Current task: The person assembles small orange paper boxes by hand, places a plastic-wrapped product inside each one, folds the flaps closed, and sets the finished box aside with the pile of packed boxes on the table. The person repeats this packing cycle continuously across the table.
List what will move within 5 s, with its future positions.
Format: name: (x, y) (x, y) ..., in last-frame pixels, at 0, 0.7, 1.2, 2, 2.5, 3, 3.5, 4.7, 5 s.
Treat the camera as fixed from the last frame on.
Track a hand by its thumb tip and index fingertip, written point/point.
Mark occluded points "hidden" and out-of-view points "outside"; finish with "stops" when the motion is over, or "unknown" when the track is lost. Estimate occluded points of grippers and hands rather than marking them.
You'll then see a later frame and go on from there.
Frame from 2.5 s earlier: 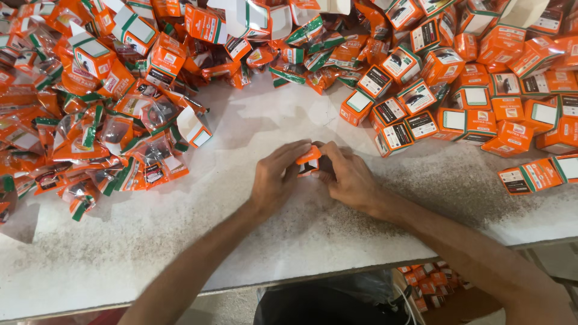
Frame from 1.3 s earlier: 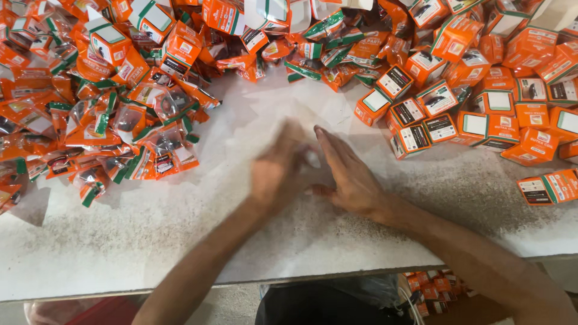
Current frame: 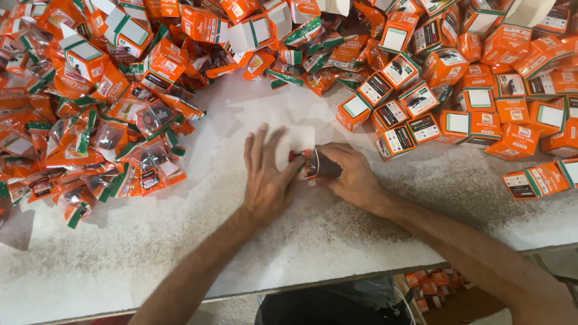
orange paper box: (309, 162) (297, 172) (301, 180) (310, 176) (339, 167) (405, 93) stops
orange paper box: (251, 34) (251, 34) (251, 34) (251, 34) (263, 41) (309, 171) (311, 186) (304, 192) (302, 196)
plastic-wrapped product: hidden hidden hidden hidden hidden hidden (248, 144) (308, 192) (301, 196)
left hand: (299, 175)/(302, 158) (284, 174)/(292, 164) (292, 193)/(297, 170) (291, 200)/(309, 181) (234, 59)/(235, 52) (239, 105)/(225, 76) (248, 152)/(248, 135) (300, 185)/(302, 178) (291, 194)/(297, 190)
right hand: (311, 184)/(311, 152) (307, 191)/(300, 169) (306, 193)/(310, 174) (314, 191)/(308, 163) (328, 177)/(354, 139) (307, 198)/(311, 160) (309, 214)/(316, 176) (310, 215)/(314, 176) (312, 213)/(307, 193)

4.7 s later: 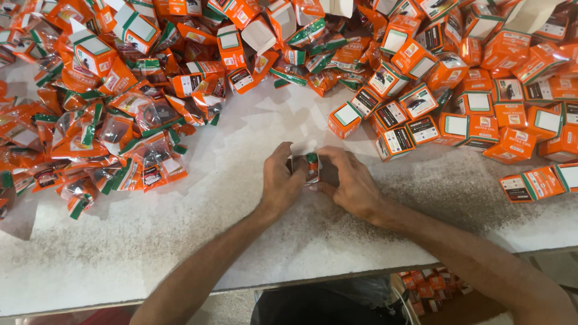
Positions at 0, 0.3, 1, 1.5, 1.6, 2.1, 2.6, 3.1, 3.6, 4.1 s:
orange paper box: (307, 167) (305, 169) (309, 164) (303, 170) (323, 140) (363, 75) stops
orange paper box: (194, 84) (194, 84) (194, 84) (194, 84) (194, 84) (290, 134) (314, 175) (316, 174) (302, 173) (294, 172)
plastic-wrapped product: (210, 101) (210, 101) (210, 101) (210, 101) (210, 101) (210, 101) (239, 117) (299, 176) (302, 174) (291, 171)
left hand: (303, 159)/(305, 154) (294, 167)/(300, 164) (311, 175)/(314, 162) (302, 188)/(306, 172) (287, 161)/(290, 144) (274, 136)/(279, 130) (235, 125)/(240, 115) (286, 193)/(287, 182) (294, 174)/(295, 160) (297, 168)/(292, 165)
right hand: (313, 188)/(318, 148) (314, 188)/(310, 166) (322, 179)/(331, 155) (328, 183)/(307, 154) (332, 153)/(331, 128) (312, 170)/(317, 133) (305, 195)/(305, 153) (316, 192)/(304, 159) (310, 189)/(306, 150) (305, 192)/(300, 161)

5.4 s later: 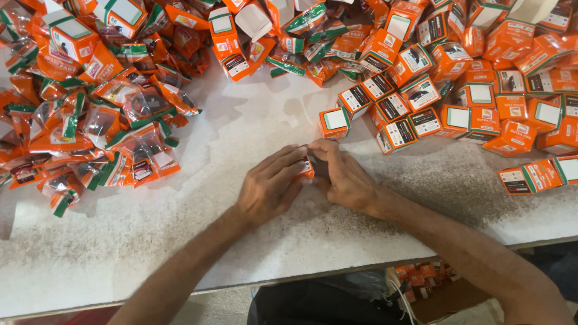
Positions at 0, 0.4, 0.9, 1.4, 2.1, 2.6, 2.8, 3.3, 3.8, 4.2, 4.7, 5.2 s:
orange paper box: (254, 21) (254, 21) (254, 21) (254, 21) outside (356, 146) (360, 151) (321, 158) (310, 151) (305, 151) (302, 156) (307, 163)
plastic-wrapped product: hidden hidden hidden hidden hidden (334, 57) (338, 71) (305, 155) (307, 151) (306, 151) hidden hidden
orange paper box: (335, 123) (335, 123) (368, 136) (457, 133) hidden hidden hidden hidden hidden hidden hidden hidden
orange paper box: (396, 135) (396, 135) (396, 135) (492, 148) hidden hidden hidden hidden hidden hidden hidden hidden
orange paper box: (424, 123) (424, 123) (424, 123) (512, 130) hidden hidden hidden hidden hidden hidden hidden hidden
orange paper box: (517, 181) (517, 181) (517, 181) outside hidden hidden hidden hidden hidden hidden hidden hidden
left hand: (301, 181)/(302, 164) (297, 196)/(298, 176) (386, 170)/(367, 96) (469, 167)/(459, 90) outside (340, 77)/(341, 46) (323, 101)/(331, 69) (303, 169)/(302, 157) (299, 154)/(302, 139) (301, 142)/(299, 143) (296, 150)/(296, 147) (299, 173)/(302, 153)
right hand: (311, 180)/(315, 144) (311, 181)/(313, 145) (406, 191)/(457, 146) (469, 175)/outside (410, 159)/(455, 127) (346, 166)/(361, 132) (351, 169)/(362, 134) (309, 175)/(312, 145) (309, 175)/(313, 140) (311, 172)/(311, 135) (310, 173)/(304, 144) (306, 175)/(316, 153)

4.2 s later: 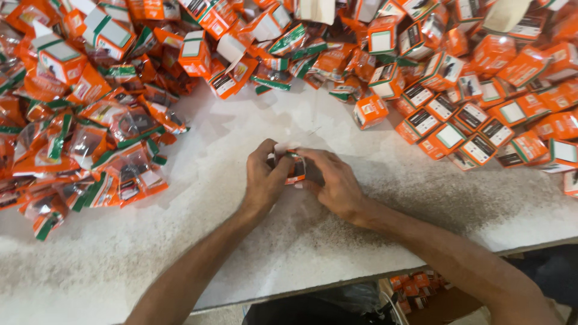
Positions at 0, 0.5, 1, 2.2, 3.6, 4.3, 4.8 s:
orange paper box: hidden hidden hidden (317, 144) (304, 164) (291, 164) (298, 171)
plastic-wrapped product: hidden hidden hidden hidden (303, 167) (289, 165) hidden
left hand: (289, 157)/(287, 158) (283, 165)/(284, 161) (287, 188)/(289, 168) (307, 123)/(299, 131) (300, 167)/(297, 158) (274, 163)/(291, 159) (299, 191)/(295, 165)
right hand: (299, 186)/(298, 150) (297, 188)/(290, 159) (294, 189)/(303, 168) (309, 160)/(325, 117) (305, 182)/(302, 152) (309, 184)/(296, 154) (305, 182)/(308, 156)

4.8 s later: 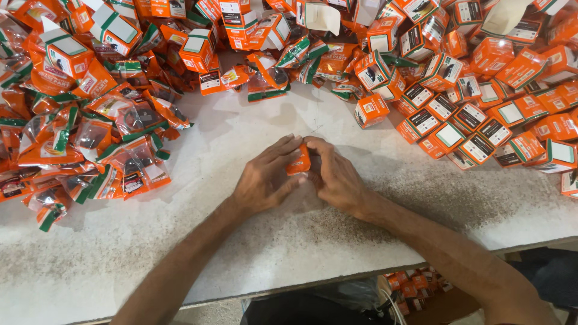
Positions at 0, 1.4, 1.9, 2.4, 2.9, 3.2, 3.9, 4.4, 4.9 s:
orange paper box: (198, 50) (317, 131) (302, 153) (302, 156) (297, 152) (297, 154) (304, 160) stops
plastic-wrapped product: (236, 76) (237, 70) (252, 130) (299, 155) (298, 158) (294, 155) hidden hidden hidden
left hand: (301, 180)/(298, 154) (248, 97)/(250, 67) (249, 142)/(250, 118) (293, 164)/(288, 151) (292, 146)/(289, 145) (281, 152)/(292, 149) (297, 176)/(297, 158) (288, 183)/(300, 165) (288, 178)/(293, 166)
right hand: (307, 172)/(310, 145) (314, 152)/(324, 119) (306, 171)/(308, 139) (303, 175)/(307, 142) (302, 176)/(314, 141) (307, 174)/(303, 151) (310, 174)/(311, 142) (312, 178)/(305, 167) (306, 178)/(309, 167)

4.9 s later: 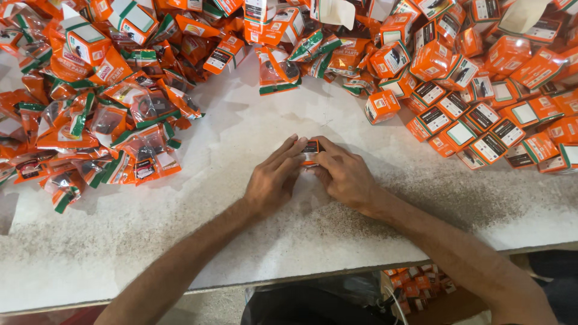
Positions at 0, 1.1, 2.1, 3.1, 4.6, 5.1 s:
orange paper box: (310, 153) (416, 64) stops
orange paper box: hidden hidden (315, 144) (311, 156) (306, 158) (368, 79)
plastic-wrapped product: hidden hidden (274, 78) (311, 156) hidden hidden
left hand: (295, 169)/(301, 158) (227, 77)/(221, 43) (270, 97)/(266, 78) (303, 153)/(303, 141) (303, 177)/(306, 161) (212, 62)/(214, 51)
right hand: (313, 171)/(316, 160) (318, 149)/(323, 118) (317, 160)/(324, 131) (309, 175)/(316, 140) (314, 174)/(314, 166) (335, 137)/(353, 108)

